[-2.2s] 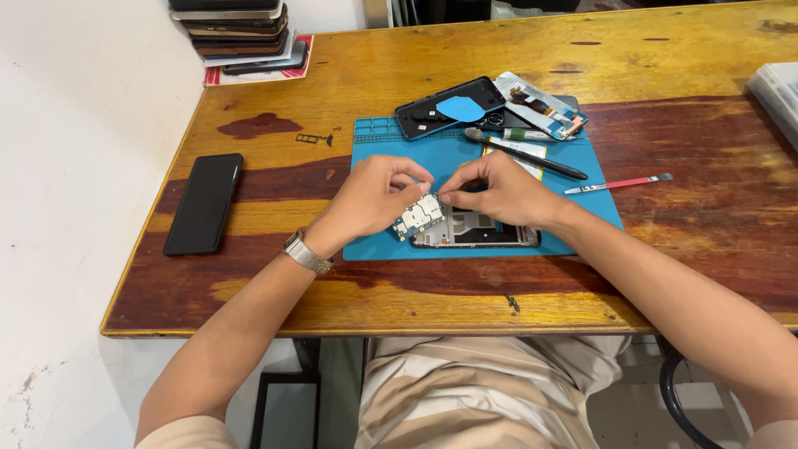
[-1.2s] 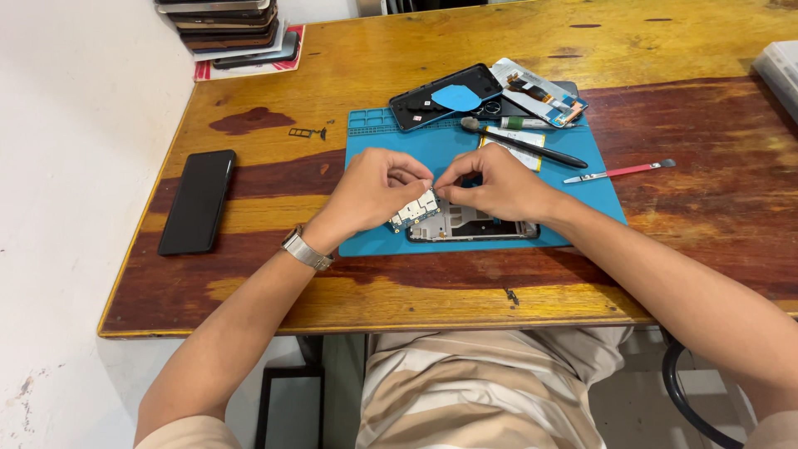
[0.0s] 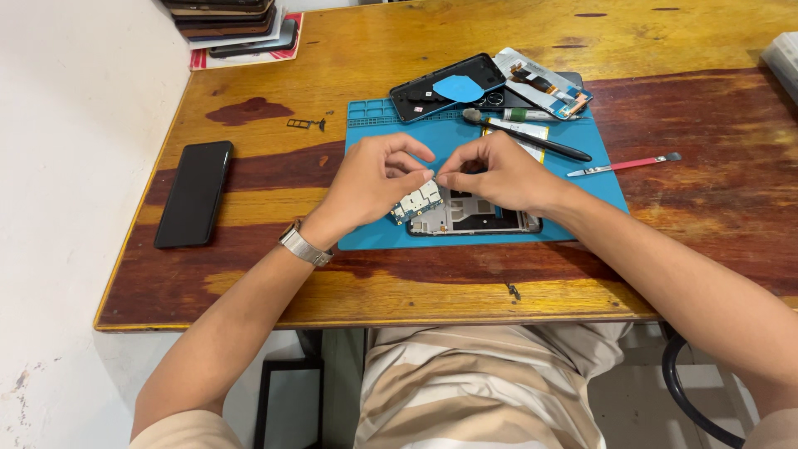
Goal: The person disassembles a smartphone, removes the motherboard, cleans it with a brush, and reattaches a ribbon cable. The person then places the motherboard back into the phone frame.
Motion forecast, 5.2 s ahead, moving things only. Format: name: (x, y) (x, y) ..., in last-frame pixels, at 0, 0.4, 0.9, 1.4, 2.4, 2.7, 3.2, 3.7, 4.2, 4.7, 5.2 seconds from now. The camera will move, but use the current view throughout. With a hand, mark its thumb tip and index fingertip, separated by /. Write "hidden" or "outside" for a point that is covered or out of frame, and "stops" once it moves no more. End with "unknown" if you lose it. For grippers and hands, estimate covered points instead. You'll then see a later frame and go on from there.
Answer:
left hand: (430, 176)/(429, 161) (430, 177)/(421, 165) (428, 176)/(398, 166) (428, 175)/(391, 169) (428, 172)/(389, 169) (427, 172)/(388, 169) (428, 172)/(387, 171) (426, 172)/(386, 171) (427, 173)/(388, 167) (428, 172)/(390, 168) (423, 171)/(405, 161)

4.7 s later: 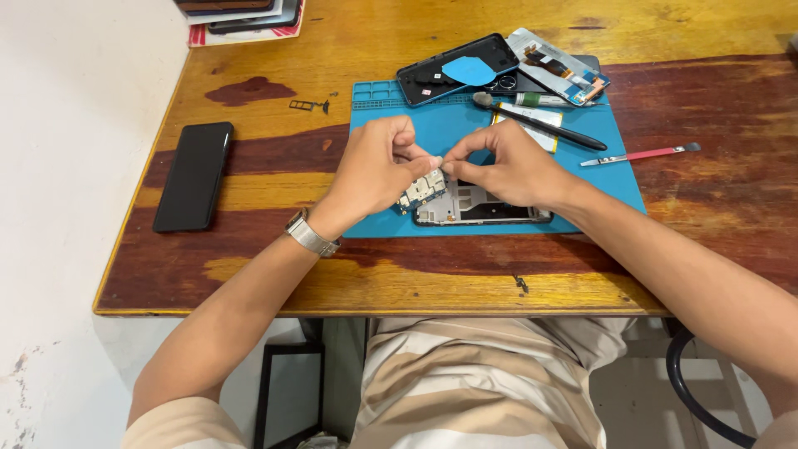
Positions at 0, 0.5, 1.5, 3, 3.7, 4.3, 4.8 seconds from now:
left hand: (435, 160)/(395, 154) (430, 159)/(411, 148) (421, 157)/(422, 142) (433, 168)/(435, 148) stops

